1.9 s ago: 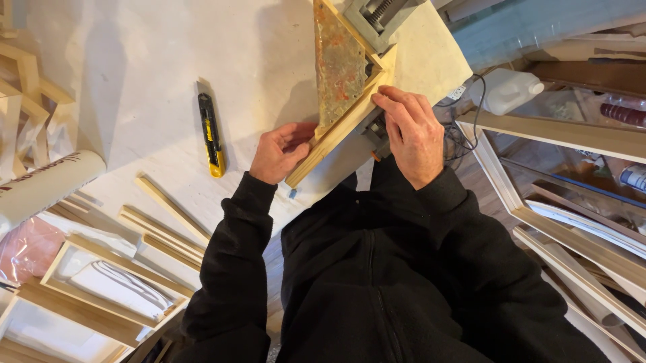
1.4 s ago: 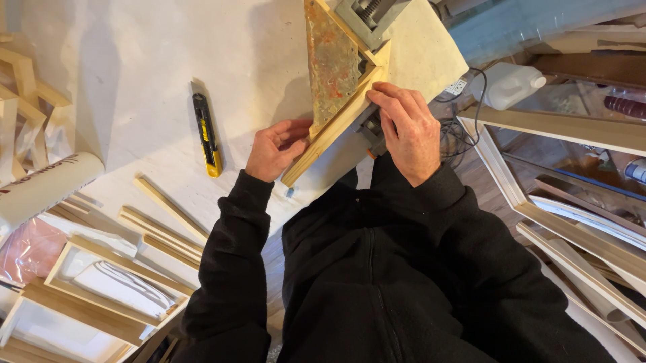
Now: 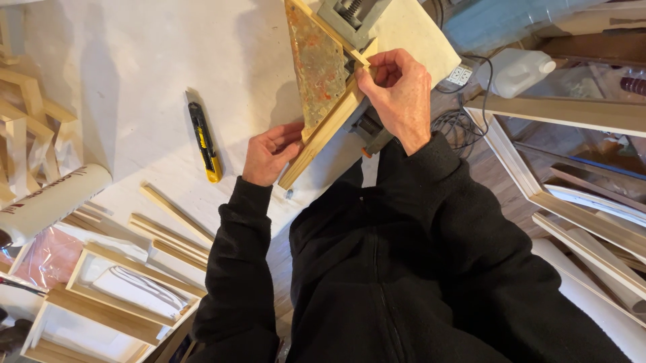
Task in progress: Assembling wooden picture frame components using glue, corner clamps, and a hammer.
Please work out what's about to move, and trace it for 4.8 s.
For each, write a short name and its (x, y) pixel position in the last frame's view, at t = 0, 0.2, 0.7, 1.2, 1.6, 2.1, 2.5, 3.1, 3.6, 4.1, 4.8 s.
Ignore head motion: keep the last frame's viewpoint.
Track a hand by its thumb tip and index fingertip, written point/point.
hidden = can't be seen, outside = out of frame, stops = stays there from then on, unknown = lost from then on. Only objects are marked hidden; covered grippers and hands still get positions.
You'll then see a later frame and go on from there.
wooden frame strip: (323, 131) (324, 130) (324, 129) (323, 127) (322, 125) (313, 131) (306, 134) (307, 134) (308, 134) (309, 135) (315, 135)
grey metal corner clamp: (361, 71) (361, 71) (361, 71) (361, 71) (361, 71) (360, 75) (343, 76) (345, 75) (344, 73) (355, 77) (355, 77)
left hand: (298, 145)/(301, 122) (298, 145)/(302, 122) (298, 146)/(302, 123) (297, 144)/(300, 121) (295, 145)/(298, 121) (287, 151)/(288, 128) (280, 154)/(280, 131) (280, 155)/(281, 131) (281, 155)/(281, 131) (282, 154)/(283, 129) (287, 156)/(288, 131)
right hand: (361, 70)/(373, 66) (363, 73)/(372, 68) (362, 72)/(389, 48) (420, 73)/(441, 49) (437, 111)/(426, 91) (410, 179)/(423, 156) (413, 167)/(408, 159) (403, 174)/(410, 155) (407, 165)/(406, 167) (370, 110)/(368, 62) (394, 112)/(400, 58)

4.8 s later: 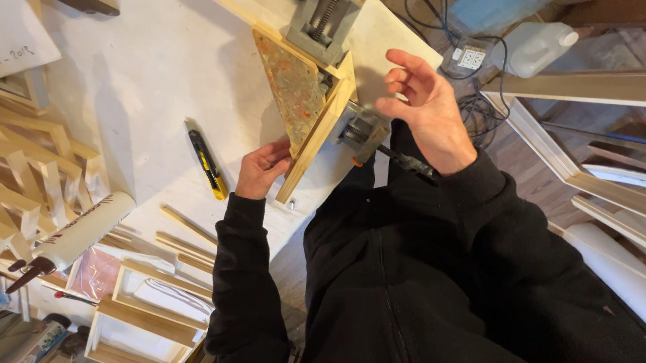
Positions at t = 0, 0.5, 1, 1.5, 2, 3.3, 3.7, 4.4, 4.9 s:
wooden frame strip: (313, 141) (312, 139) (315, 148) (312, 163) stops
grey metal corner clamp: (341, 81) (341, 81) (341, 81) (370, 95) (381, 77) (371, 37) stops
small strip of metal V-nails: (292, 205) (292, 205) (292, 205) (292, 205) (292, 205) (314, 208) (330, 239) (345, 241) (354, 235)
left hand: (288, 163)/(288, 139) (288, 161)/(288, 137) (289, 160)/(291, 140) (415, 206)/(407, 191) (432, 160)/(440, 175) (320, 201)/(313, 201) (347, 228)/(340, 217) (355, 229)/(355, 220) (358, 228)/(361, 216)
right hand: (383, 113)/(385, 59) (394, 89)/(389, 91) (455, 134)/(430, 151) outside outside (412, 83)/(405, 79) (347, 230)/(322, 232) (353, 235)/(338, 237) (362, 228)/(349, 226)

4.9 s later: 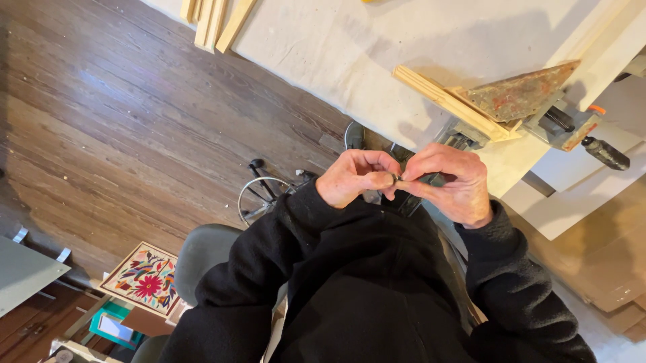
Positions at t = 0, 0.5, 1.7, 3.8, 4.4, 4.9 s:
wooden-handled hammer: hidden hidden hidden hidden (565, 195) (547, 201)
wooden frame strip: (448, 103) (448, 103) (448, 103) (445, 121) stops
small strip of metal V-nails: (395, 179) (349, 95) (361, 101) stops
left hand: (387, 177)/(396, 176) (358, 101)/(356, 95) (503, 192)/(509, 187) (517, 163)/(520, 159) (517, 162)/(519, 159) (515, 163)/(515, 162)
right hand: (401, 186)/(411, 174) (438, 156)/(436, 166) (514, 197)/(519, 189) unknown

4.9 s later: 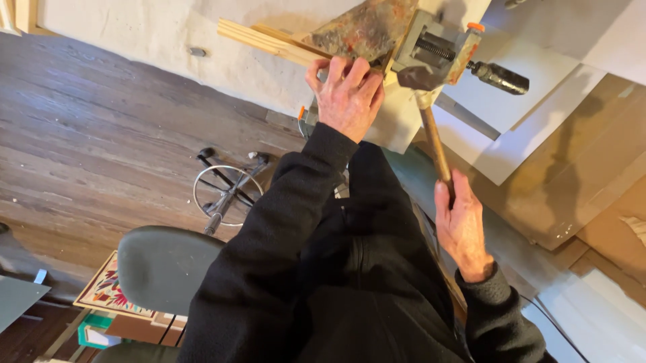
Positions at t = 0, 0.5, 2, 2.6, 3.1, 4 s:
wooden-handled hammer: (429, 121) (415, 125) (432, 122) (410, 120) (451, 119) outside
wooden frame strip: (293, 51) (291, 51) (297, 49) (293, 48) (298, 49) (307, 56)
left hand: (380, 85)/(376, 83) (379, 87)/(372, 83) (374, 81)/(382, 3) (371, 80)/(378, 4) (375, 76)/(380, 4) (370, 127)/(345, 72)
right hand: (441, 185)/(446, 168) (431, 183)/(440, 162) (425, 191)/(428, 182) (419, 180)/(424, 172) (428, 183)/(430, 174) (618, 21)/(635, 5)

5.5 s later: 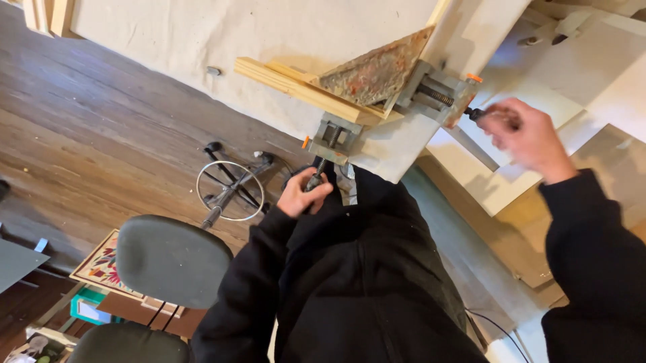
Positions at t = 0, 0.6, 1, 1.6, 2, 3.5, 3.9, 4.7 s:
wooden frame strip: (306, 93) (306, 93) (306, 93) (306, 93) (277, 80) (251, 81) outside outside
wooden frame strip: (416, 55) (416, 55) (416, 55) (416, 55) (416, 55) (389, 34) (287, 52) outside
grey metal corner clamp: (392, 111) (395, 111) (397, 110) (389, 108) (368, 98) stops
left hand: (332, 188)/(322, 188) (304, 180)/(324, 188) (313, 185)/(321, 184) (299, 181)/(312, 172) (342, 113)/(313, 63) (299, 103)/(310, 70) (101, 29)/outside outside
right hand: (487, 119)/(489, 121) (518, 121)/(504, 121) (514, 121)/(507, 119) (491, 138)/(513, 109) (510, 128)/(534, 97) outside (227, 49)/outside outside

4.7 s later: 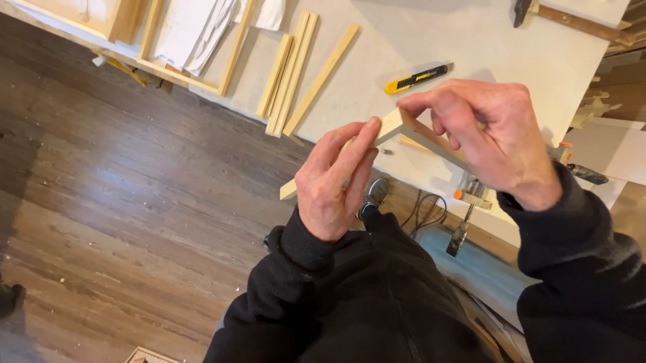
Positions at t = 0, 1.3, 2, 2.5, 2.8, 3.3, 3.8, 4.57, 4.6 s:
yellow and black utility knife: (418, 78) (418, 78) (528, 181) (617, 265) (593, 238) (554, 220) (554, 220) (540, 223) (538, 226)
wooden frame strip: (341, 154) (338, 107) (355, 90) stops
wooden frame strip: (444, 149) (320, 99) (339, 82) stops
grey metal corner clamp: (482, 187) (482, 187) (482, 187) (518, 181) (510, 183) (507, 182) (503, 183) (501, 181) (497, 184)
left hand: (371, 151)/(375, 119) (315, 170)/(303, 165) (347, 185)/(339, 172) (474, 207)/(496, 190) (470, 205)/(489, 189) (466, 203)/(487, 191) (463, 205)/(482, 193) stops
right hand: (431, 108)/(412, 105) (355, 107)/(344, 103) unknown

